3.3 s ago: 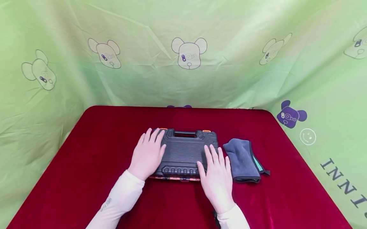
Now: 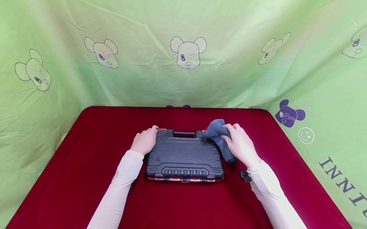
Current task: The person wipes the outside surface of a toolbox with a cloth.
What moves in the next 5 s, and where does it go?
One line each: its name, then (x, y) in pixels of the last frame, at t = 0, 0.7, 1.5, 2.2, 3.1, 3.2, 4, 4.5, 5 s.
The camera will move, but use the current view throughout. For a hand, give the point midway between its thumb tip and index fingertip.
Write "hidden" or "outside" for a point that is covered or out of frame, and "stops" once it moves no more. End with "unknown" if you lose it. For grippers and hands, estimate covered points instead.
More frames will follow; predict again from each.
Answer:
blue-gray cloth: (221, 138) (210, 134) (206, 136) (206, 140) (209, 161) (209, 162) (212, 167) stops
right hand: (227, 133) (215, 129) (211, 132) (211, 136) (214, 157) (215, 158) (217, 165) stops

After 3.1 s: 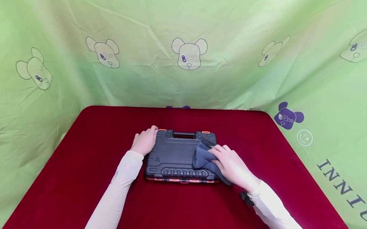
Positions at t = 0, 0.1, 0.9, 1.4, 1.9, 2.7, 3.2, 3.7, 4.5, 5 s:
blue-gray cloth: (209, 162) (209, 162) (212, 168) (212, 167) (212, 168) (205, 166) (202, 163) (199, 151) (194, 147) (186, 146)
right hand: (214, 157) (215, 159) (217, 166) (217, 167) (215, 166) (208, 165) (207, 161) (203, 150) (198, 146) (189, 145)

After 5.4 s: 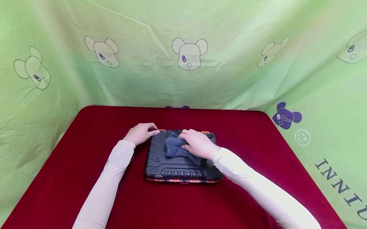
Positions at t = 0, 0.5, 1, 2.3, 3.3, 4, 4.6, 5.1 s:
blue-gray cloth: (181, 146) (170, 146) (165, 144) (159, 157) (159, 170) (166, 172) (176, 172) (186, 172)
right hand: (183, 145) (173, 144) (168, 142) (161, 156) (160, 170) (167, 172) (177, 173) (187, 172)

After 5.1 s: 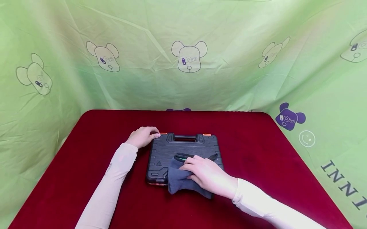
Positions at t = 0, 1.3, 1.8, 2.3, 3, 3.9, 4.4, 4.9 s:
blue-gray cloth: (187, 175) (214, 175) (213, 175) (211, 174) (203, 170) (181, 172) (170, 171) (164, 168)
right hand: (188, 176) (216, 176) (214, 175) (212, 174) (204, 170) (183, 172) (171, 172) (166, 167)

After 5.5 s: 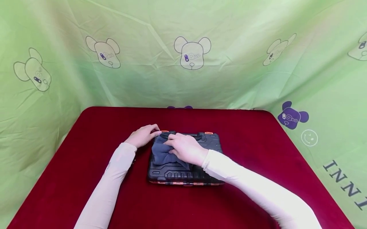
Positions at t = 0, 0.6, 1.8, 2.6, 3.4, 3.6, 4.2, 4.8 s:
blue-gray cloth: (168, 151) (173, 142) (191, 142) (202, 142) (210, 140) (209, 140) (211, 142) (213, 147)
right hand: (170, 150) (175, 140) (194, 140) (206, 140) (214, 137) (214, 138) (214, 139) (216, 144)

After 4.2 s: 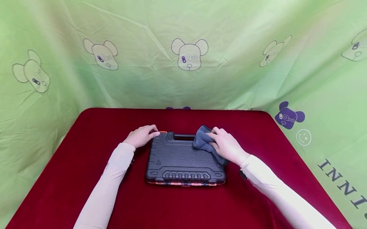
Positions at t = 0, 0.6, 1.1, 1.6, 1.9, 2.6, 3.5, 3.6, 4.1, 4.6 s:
blue-gray cloth: (208, 142) (210, 147) (212, 152) (215, 159) (216, 162) (219, 169) (218, 168) (218, 168) (212, 167) (209, 166)
right hand: (212, 139) (214, 144) (216, 151) (217, 157) (218, 160) (220, 166) (219, 166) (218, 166) (213, 165) (209, 165)

